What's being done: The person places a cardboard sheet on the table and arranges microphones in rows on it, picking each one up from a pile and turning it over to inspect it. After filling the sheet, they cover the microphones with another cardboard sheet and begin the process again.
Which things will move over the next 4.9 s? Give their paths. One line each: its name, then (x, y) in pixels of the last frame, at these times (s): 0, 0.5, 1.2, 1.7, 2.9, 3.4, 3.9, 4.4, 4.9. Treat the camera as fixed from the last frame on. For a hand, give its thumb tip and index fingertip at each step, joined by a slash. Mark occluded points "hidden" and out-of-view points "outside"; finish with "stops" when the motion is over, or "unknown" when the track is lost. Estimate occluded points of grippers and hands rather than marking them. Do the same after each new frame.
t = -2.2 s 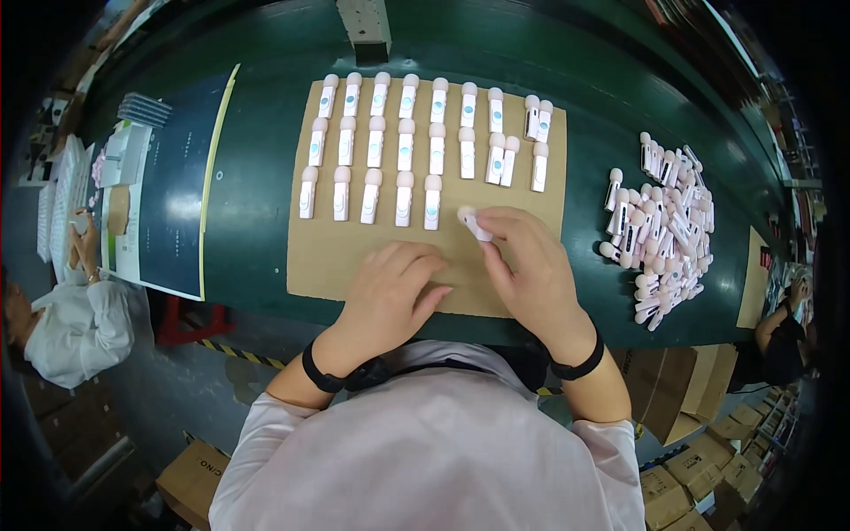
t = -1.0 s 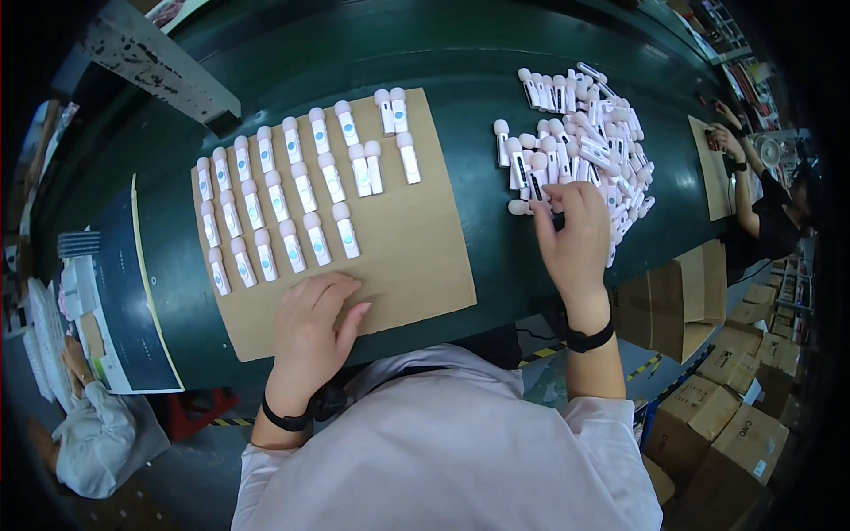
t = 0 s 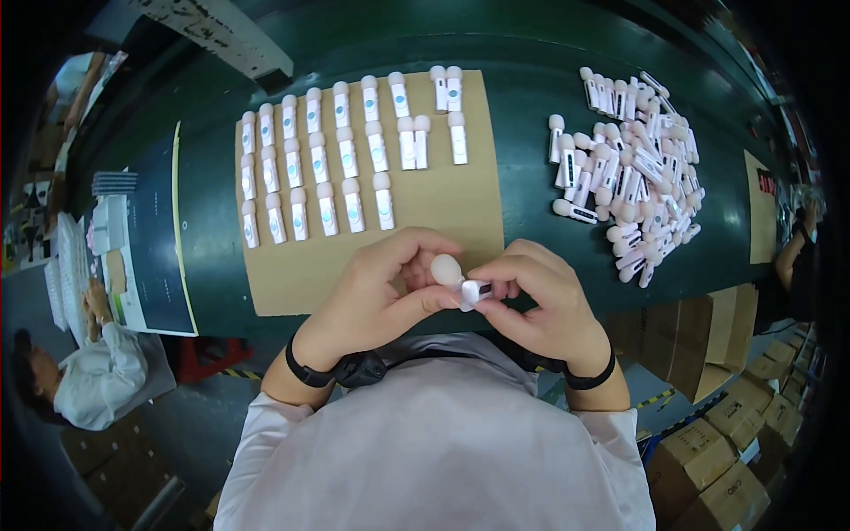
small pale pink microphone: (454, 276) (443, 280) (451, 264) (439, 262) (429, 265) (418, 249) (422, 259) (410, 209) (411, 194)
small pale pink microphone: (474, 291) (461, 294) (435, 286) (432, 283) (446, 291) (442, 266) (444, 266) (440, 207) (438, 194)
left hand: (447, 290)/(446, 260) (439, 291)/(438, 260) (422, 294)/(424, 218) (421, 289)/(420, 231) (435, 288)/(433, 247) (428, 266)/(421, 232) (426, 274)/(427, 242) (410, 243)/(415, 227) (419, 241)/(424, 222)
right hand: (485, 297)/(483, 277) (467, 292)/(462, 272) (482, 281)/(465, 259) (456, 298)/(461, 251) (450, 291)/(457, 262) (448, 285)/(463, 258) (449, 277)/(452, 253) (462, 234)/(457, 218) (453, 236)/(447, 220)

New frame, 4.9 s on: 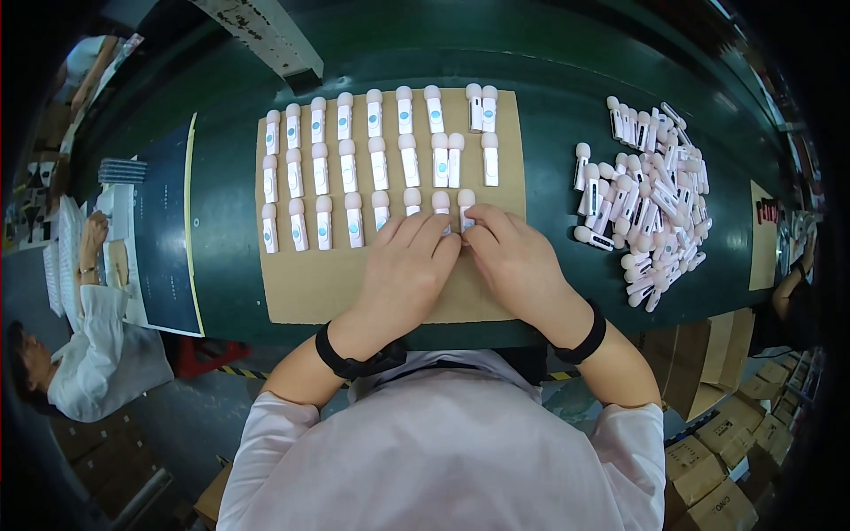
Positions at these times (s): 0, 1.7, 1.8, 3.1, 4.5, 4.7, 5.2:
small pale pink microphone: (594, 239) (541, 288) (543, 289) (487, 313) (491, 238) (494, 224) (493, 212)
left hand: (444, 257)/(450, 239) (464, 297)/(469, 278) (465, 298)/(471, 278) (467, 317)/(477, 291) (448, 317)/(450, 292) stops
right hand: (476, 253)/(472, 237) (547, 296)/(548, 281) (543, 298)/(547, 283) (492, 318)/(502, 292) (502, 263)/(499, 249) (500, 254)/(498, 239) (554, 220)/(566, 200)

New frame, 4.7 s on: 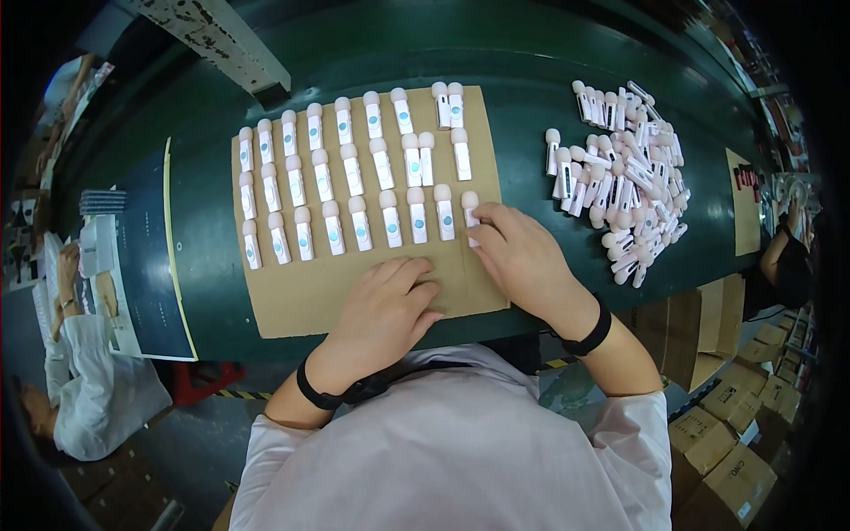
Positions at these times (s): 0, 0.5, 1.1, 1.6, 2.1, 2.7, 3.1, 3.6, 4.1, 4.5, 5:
small pale pink microphone: hidden hidden (573, 174) (491, 294) (466, 311) (457, 317) (459, 318) (307, 304) (270, 311) (266, 290) (262, 293)
left hand: (435, 317)/(437, 290) (432, 316)/(434, 288) (434, 314)/(436, 285) (447, 312)/(444, 270) (456, 324)/(456, 293) (460, 327)/(459, 295) (447, 321)/(457, 301) (310, 317)/(305, 305) (280, 331)/(272, 316) (278, 317)/(268, 297) (280, 317)/(262, 291)
right hand: (482, 248)/(478, 233) (531, 208)/(541, 188) (578, 185)/(582, 174) (503, 304)/(507, 276) (478, 332)/(487, 295) (476, 326)/(485, 301) (468, 330)/(466, 309) (468, 318)/(461, 297) (464, 318)/(455, 302) (467, 317)/(458, 301) (559, 185)/(554, 166)

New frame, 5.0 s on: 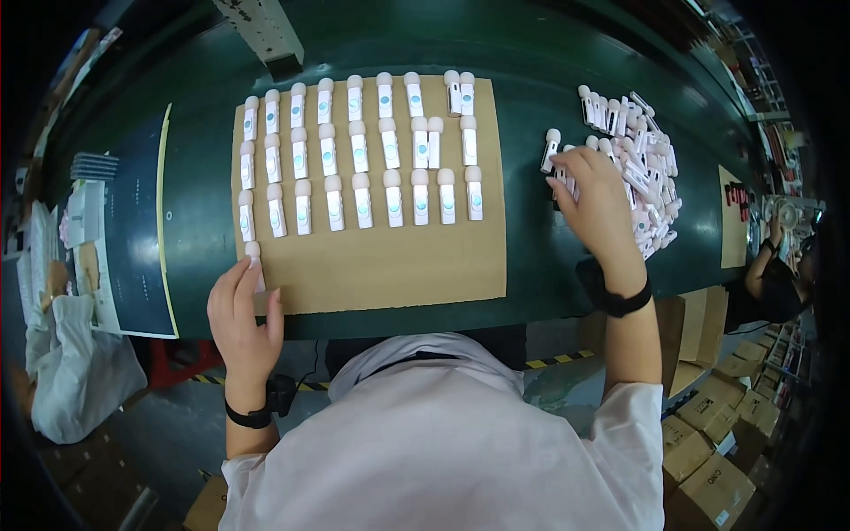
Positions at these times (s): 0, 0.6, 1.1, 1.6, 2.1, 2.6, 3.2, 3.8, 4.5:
small pale pink microphone: (550, 151) (514, 198) (443, 300) (434, 306) (429, 306) (424, 314) (279, 273) (287, 260) hidden
left hand: (269, 293)/(255, 263) (354, 288)/(350, 256) (424, 315)/(421, 279) (428, 319)/(425, 284) (435, 324)/(434, 289) (419, 319)/(418, 303) (281, 290)/(276, 277) (293, 291)/(288, 270) (361, 280)/(364, 255)
right hand: (560, 182)/(557, 162) (535, 220)/(538, 203) (463, 312)/(469, 289) (461, 315)/(471, 288) (461, 311)/(469, 292) (446, 318)/(447, 294) (454, 304)/(447, 292) (453, 304)/(450, 295) (570, 198)/(582, 192)

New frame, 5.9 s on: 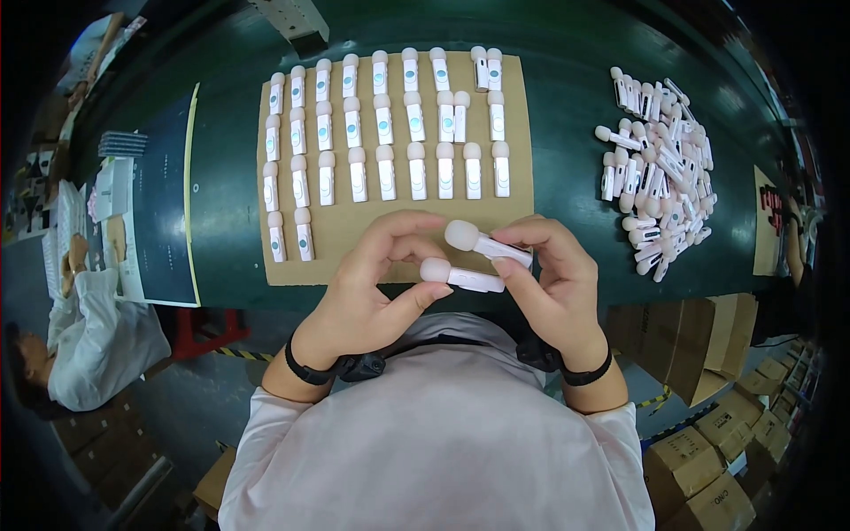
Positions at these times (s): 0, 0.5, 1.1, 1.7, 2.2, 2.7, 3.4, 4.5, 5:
small pale pink microphone: (489, 246) (464, 253) (454, 259) (447, 264) (449, 263) (451, 276) (441, 274) (295, 250) (315, 261)
small pale pink microphone: (462, 276) (459, 273) (451, 282) (453, 287) hidden hidden (470, 266) (350, 243) (330, 228)
left hand: (444, 291)/(437, 231) (440, 292)/(433, 223) (442, 280)/(435, 231) (444, 271)/(440, 231) (456, 282)/(451, 249) (464, 305)/(454, 256) (441, 293)/(443, 258) (282, 259)/(277, 245) (296, 265)/(294, 251)
right hand: (500, 268)/(497, 240) (471, 293)/(474, 249) (455, 290)/(461, 249) (453, 290)/(456, 254) (457, 283)/(472, 254) (459, 294)/(474, 260) (457, 280)/(467, 254) (362, 270)/(353, 260) (351, 271)/(338, 238)

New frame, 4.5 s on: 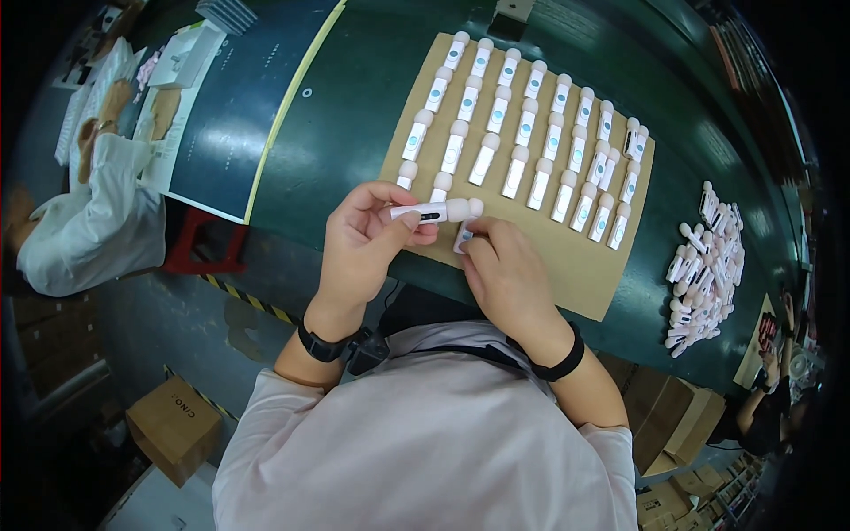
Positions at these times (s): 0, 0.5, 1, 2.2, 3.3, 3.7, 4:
small pale pink microphone: (430, 212) (466, 235) (520, 259) (546, 276) (543, 279) (556, 275) (562, 279)
small pale pink microphone: (467, 228) (474, 207) stops
left hand: (412, 215)/(409, 198) (443, 230)/(444, 214) (515, 266)/(522, 246) (543, 246)/(545, 265) (550, 255)/(542, 268) (548, 260)/(559, 256) (543, 286)/(555, 262)
right hand: (468, 258)/(469, 246) (497, 260)/(505, 224) (543, 275)/(551, 253) (552, 290)/(560, 281) (552, 295)/(560, 288) (573, 290)/(579, 282) (590, 281)/(591, 268)

